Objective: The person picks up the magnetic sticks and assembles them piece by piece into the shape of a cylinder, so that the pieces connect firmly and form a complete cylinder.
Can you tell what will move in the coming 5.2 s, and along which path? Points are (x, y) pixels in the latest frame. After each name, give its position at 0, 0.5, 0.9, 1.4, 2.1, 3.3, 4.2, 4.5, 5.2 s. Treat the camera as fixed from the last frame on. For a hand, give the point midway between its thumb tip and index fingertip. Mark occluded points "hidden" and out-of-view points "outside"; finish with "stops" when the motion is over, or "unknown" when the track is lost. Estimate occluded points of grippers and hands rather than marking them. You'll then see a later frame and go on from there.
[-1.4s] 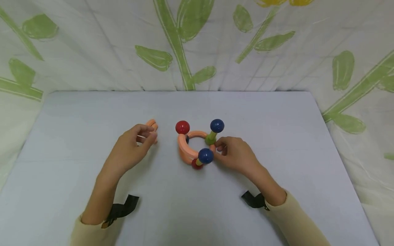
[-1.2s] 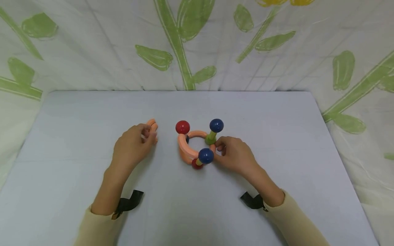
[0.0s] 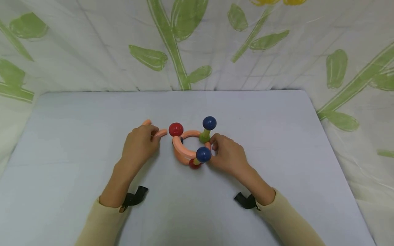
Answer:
magnetic stick-and-ball cylinder frame: (192, 145) (192, 147) (195, 150) (197, 152) stops
curved peach magnetic stick: (158, 135) (160, 133) (166, 131) (173, 125) (182, 129) (185, 133) stops
left hand: (159, 135) (163, 131) (166, 131) (173, 123) (184, 126) (186, 132) stops
right hand: (206, 149) (204, 152) (205, 151) (205, 150) (204, 150) (204, 150) (204, 150) (207, 147) (207, 171)

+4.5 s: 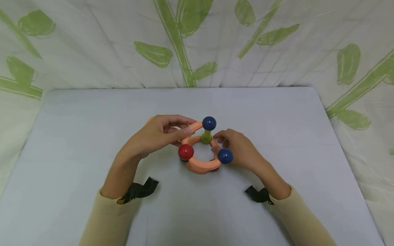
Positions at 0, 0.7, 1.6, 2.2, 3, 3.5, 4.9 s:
curved peach magnetic stick: (190, 130) (191, 130) (188, 130) (188, 131) (188, 142) (193, 156) (195, 158)
left hand: (191, 128) (191, 128) (187, 124) (191, 137) (182, 148) (181, 162) (186, 157)
right hand: (212, 145) (211, 169) (213, 156) (213, 157) (216, 154) (216, 150) (210, 163)

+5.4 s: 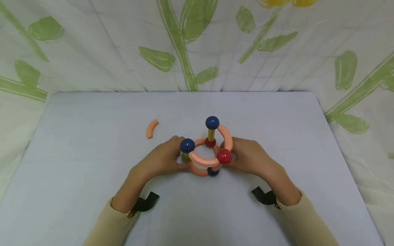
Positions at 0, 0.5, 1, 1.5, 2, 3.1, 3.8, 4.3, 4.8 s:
magnetic stick-and-ball cylinder frame: (206, 150) (206, 150) (207, 146) (208, 144) stops
curved peach magnetic stick: (202, 161) (205, 161) (211, 157) (213, 154) (212, 156) (217, 155) stops
left hand: (191, 160) (195, 157) (191, 160) (190, 157) (190, 158) (159, 136) (151, 125) (152, 126) (158, 127)
right hand: (216, 157) (214, 168) (214, 154) (215, 156) (215, 157) (218, 154) stops

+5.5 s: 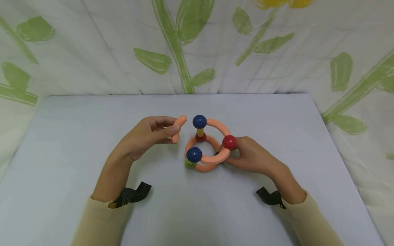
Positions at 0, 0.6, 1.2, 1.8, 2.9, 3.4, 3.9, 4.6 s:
curved peach magnetic stick: (177, 127) (185, 131) (187, 130) (188, 133) (186, 130) stops
left hand: (177, 127) (185, 131) (187, 129) stops

